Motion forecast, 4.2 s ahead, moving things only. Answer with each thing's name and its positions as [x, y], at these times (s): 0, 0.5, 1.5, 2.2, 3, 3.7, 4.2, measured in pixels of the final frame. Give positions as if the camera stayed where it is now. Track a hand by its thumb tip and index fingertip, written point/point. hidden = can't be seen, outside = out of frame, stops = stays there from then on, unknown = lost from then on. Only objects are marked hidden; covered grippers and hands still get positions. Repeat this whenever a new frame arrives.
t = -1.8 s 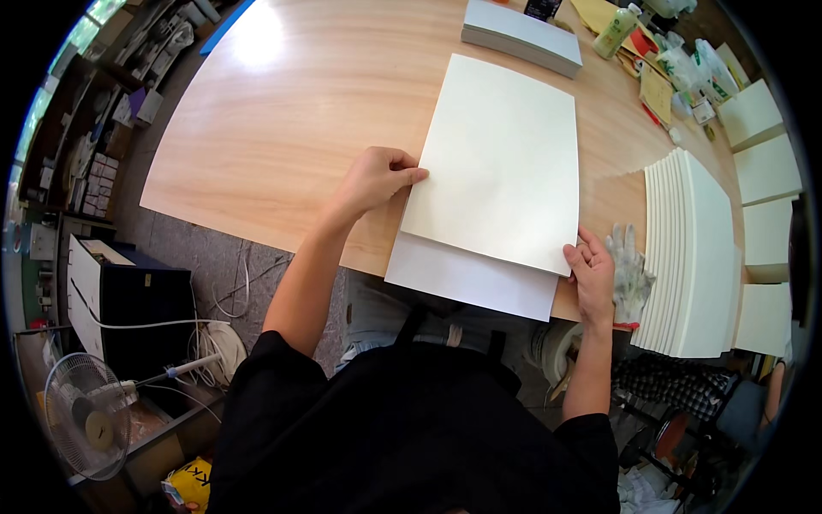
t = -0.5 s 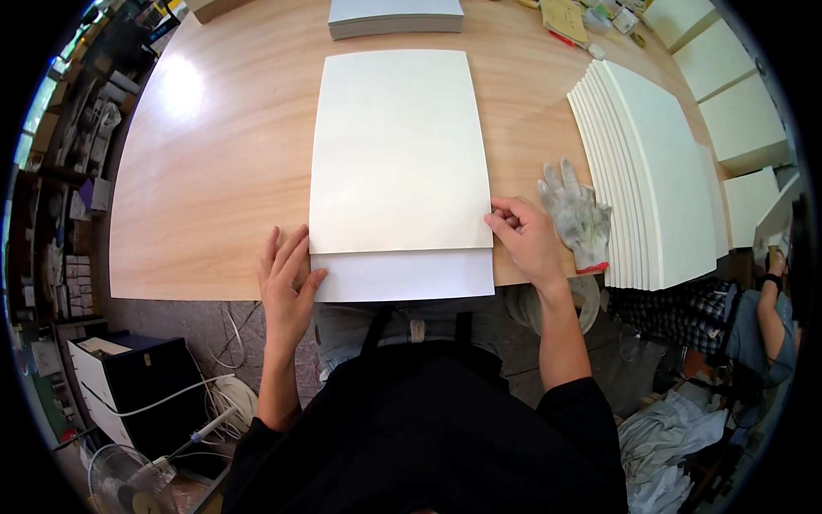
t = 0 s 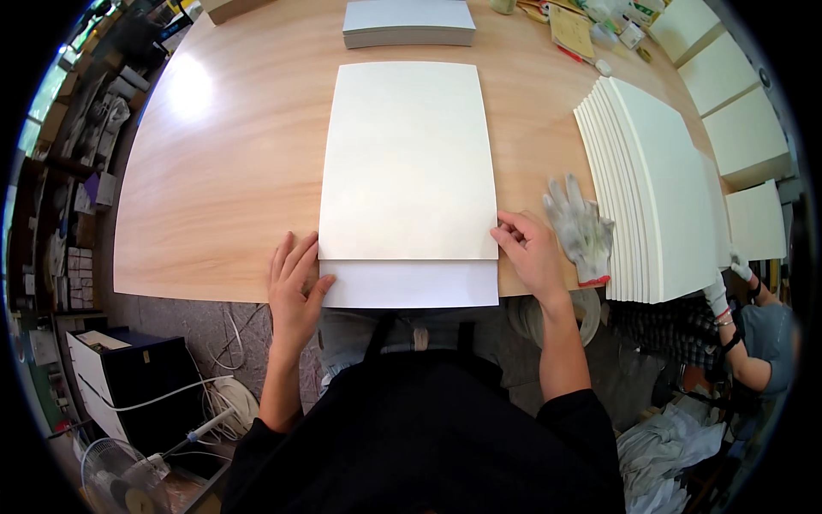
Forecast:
brown printed cover strip with white back: [410, 283] [410, 283] [416, 281] [412, 243] [418, 245] [393, 254] [383, 255]
gray work glove with red cuff: [582, 233] [582, 233] [582, 233] [582, 233] [553, 223] [435, 246] [417, 253]
left hand: [330, 277]/[317, 244] [330, 276]/[318, 239] [375, 289]/[394, 233] [372, 236]/[347, 228] [410, 221]/[467, 230] [391, 233]/[436, 222] [407, 224]/[469, 233]
right hand: [495, 232]/[497, 217] [501, 230]/[502, 215] [474, 310]/[480, 246] [467, 233]/[488, 232] [544, 239]/[545, 233] [434, 285]/[429, 275] [413, 292]/[409, 278]

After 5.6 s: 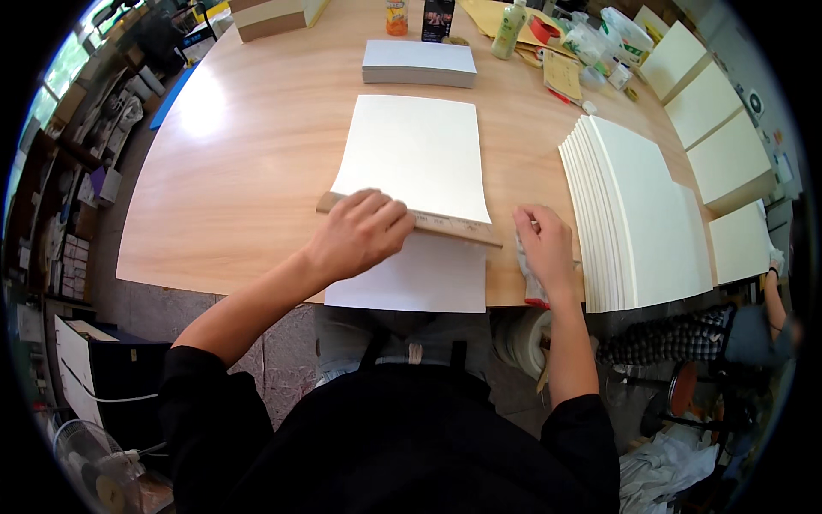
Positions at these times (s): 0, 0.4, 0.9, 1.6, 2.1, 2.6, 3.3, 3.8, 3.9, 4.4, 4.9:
cream paper pad: [415, 159] [396, 153] [236, 200] [222, 200] [215, 196] stops
cream paper pad: hidden hidden hidden hidden [651, 217] [651, 219] [640, 226] [490, 164] [458, 176] [415, 175] [405, 179]
brown printed cover strip with white back: [419, 224] [370, 209] [219, 275] [211, 278] [196, 275] stops
gray work glove with red cuff: [529, 261] [546, 256] stops
left hand: [390, 227]/[398, 220] [337, 210]/[339, 204] [200, 286]/[201, 277] [195, 260]/[190, 260] [610, 270]/[625, 255] [621, 274]/[641, 263] [611, 183]/[614, 169] [392, 144]/[405, 142] [369, 166]/[385, 173] [351, 199]/[350, 203] [333, 202]/[332, 204]
right hand: [516, 209]/[517, 215] [450, 172]/[452, 187] [275, 193]/[280, 206] [519, 220]/[520, 219] [543, 278]/[547, 275] [568, 316]/[588, 314] [624, 332]/[606, 316] [566, 250]/[560, 220] [543, 240]/[533, 213] [502, 230]/[499, 222] [493, 235]/[491, 226]

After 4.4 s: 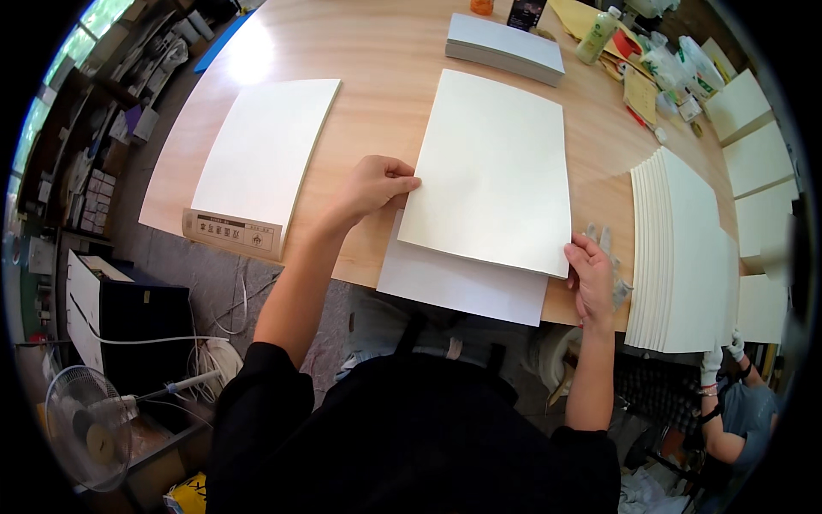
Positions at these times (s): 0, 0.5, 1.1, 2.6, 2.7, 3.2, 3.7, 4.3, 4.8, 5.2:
brown printed cover strip with white back: [462, 285] [462, 285] [462, 285] [462, 285] [462, 285] [462, 285] [467, 276] [471, 251] stops
gray work glove with red cuff: [611, 272] [611, 272] [611, 272] [611, 272] [611, 272] [611, 272] [611, 272] [611, 272] [611, 272] [582, 268]
left hand: [421, 180]/[417, 183] [400, 179]/[397, 180] [375, 264]/[380, 235] [378, 263]/[381, 236] [380, 263]/[380, 232] [441, 311]/[468, 242] [422, 274]/[442, 226] [440, 237]/[415, 222] [462, 227]/[524, 244] [449, 235]/[522, 248]
right hand: [567, 246]/[563, 236] [557, 250]/[554, 238] [552, 257]/[551, 248] [549, 260]/[552, 250] [560, 261]/[561, 251] [580, 283]/[586, 270] [520, 301]/[532, 265] [526, 253]/[543, 257] [557, 245]/[568, 244] [577, 281]/[581, 275]

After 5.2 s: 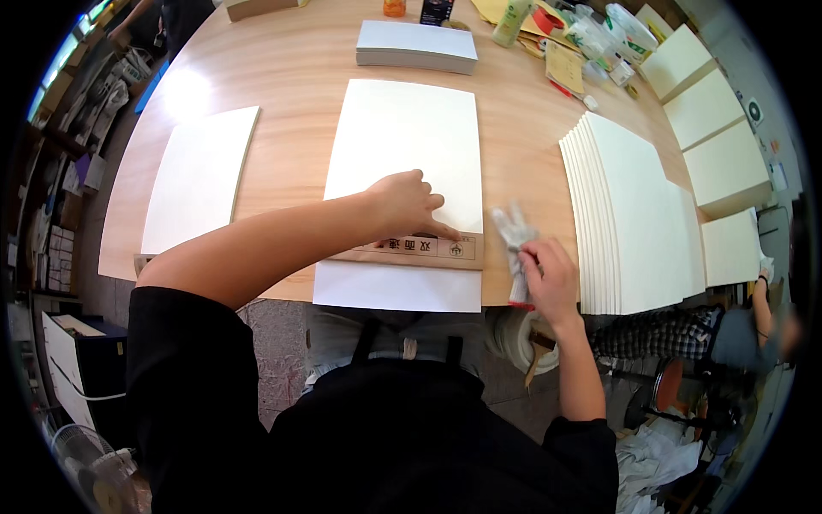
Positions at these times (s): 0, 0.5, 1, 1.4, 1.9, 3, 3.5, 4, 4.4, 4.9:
cream paper pad: [407, 157] [407, 157] [407, 157] [407, 157] [408, 152] [196, 196] [197, 193] [202, 183] [202, 191] [198, 191]
brown printed cover strip with white back: [408, 248] [413, 248] [413, 251] [410, 247] [414, 231] [196, 270] [188, 269] [192, 268] [193, 277] [187, 279]
gray work glove with red cuff: [518, 247] [366, 245] [367, 248] [550, 254] [533, 246] [544, 253] stops
left hand: [381, 238]/[456, 238] [399, 231]/[452, 243] [394, 235]/[459, 241] [411, 232]/[454, 239] [387, 235]/[401, 225] [182, 290]/[164, 264] [173, 283]/[153, 258] [161, 196]/[154, 197] [163, 202]/[156, 201] [172, 160]/[163, 153]
right hand: [517, 260]/[521, 253] [338, 274]/[336, 265] [338, 279]/[341, 277] [536, 276]/[535, 268] [535, 222]/[538, 216] [242, 153]/[247, 148] [250, 160]/[261, 155] [240, 202]/[243, 217] [241, 218]/[241, 221] [434, 190]/[437, 188]

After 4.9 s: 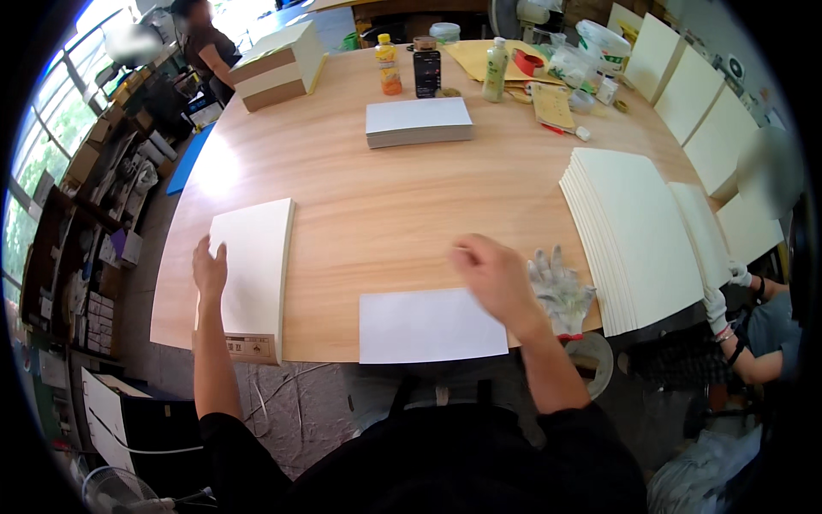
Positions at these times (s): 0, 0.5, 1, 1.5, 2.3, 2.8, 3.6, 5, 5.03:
cream paper pad: [638, 231] [638, 231] [652, 231] [650, 231] [558, 237] [438, 239] [421, 245] [432, 245] [432, 245]
left hand: [221, 242]/[211, 235] [623, 301]/[635, 283] [642, 301]/[649, 286] [649, 298]/[658, 287] [478, 219]/[481, 187] [379, 262]/[380, 273] [366, 279]/[363, 279] [366, 346]/[359, 319] [367, 346]/[359, 319]
right hand: [454, 258]/[458, 255] [541, 324]/[547, 314] [600, 343]/[618, 325] [605, 337]/[648, 310] [612, 319]/[604, 286] [520, 274]/[511, 262] [509, 281]/[509, 269] [508, 300]/[508, 287] [508, 300]/[508, 287]

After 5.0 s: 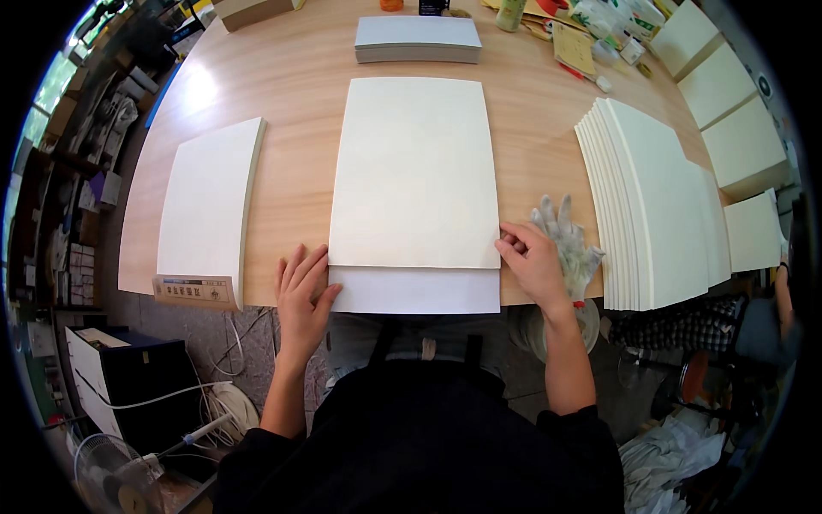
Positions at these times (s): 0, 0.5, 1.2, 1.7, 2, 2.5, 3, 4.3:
brown printed cover strip with white back: [414, 290] [414, 290] [423, 279] [417, 263] [419, 252] [419, 246] stops
gray work glove with red cuff: [569, 249] [569, 249] [569, 249] [569, 249] [569, 249] [569, 249] [569, 249] [406, 248]
left hand: [334, 287]/[326, 256] [405, 320]/[423, 260] [398, 296]/[414, 230] [366, 260]/[364, 236] [376, 241]/[359, 234] [381, 245]/[356, 231] [384, 246]/[367, 226] [417, 225]/[471, 238]
right hand: [499, 243]/[500, 228] [546, 253]/[548, 245] [504, 304]/[521, 247] [488, 264]/[498, 249] [471, 251]/[487, 237] [467, 242]/[487, 239] [470, 236]/[490, 238] [412, 282]/[411, 275]

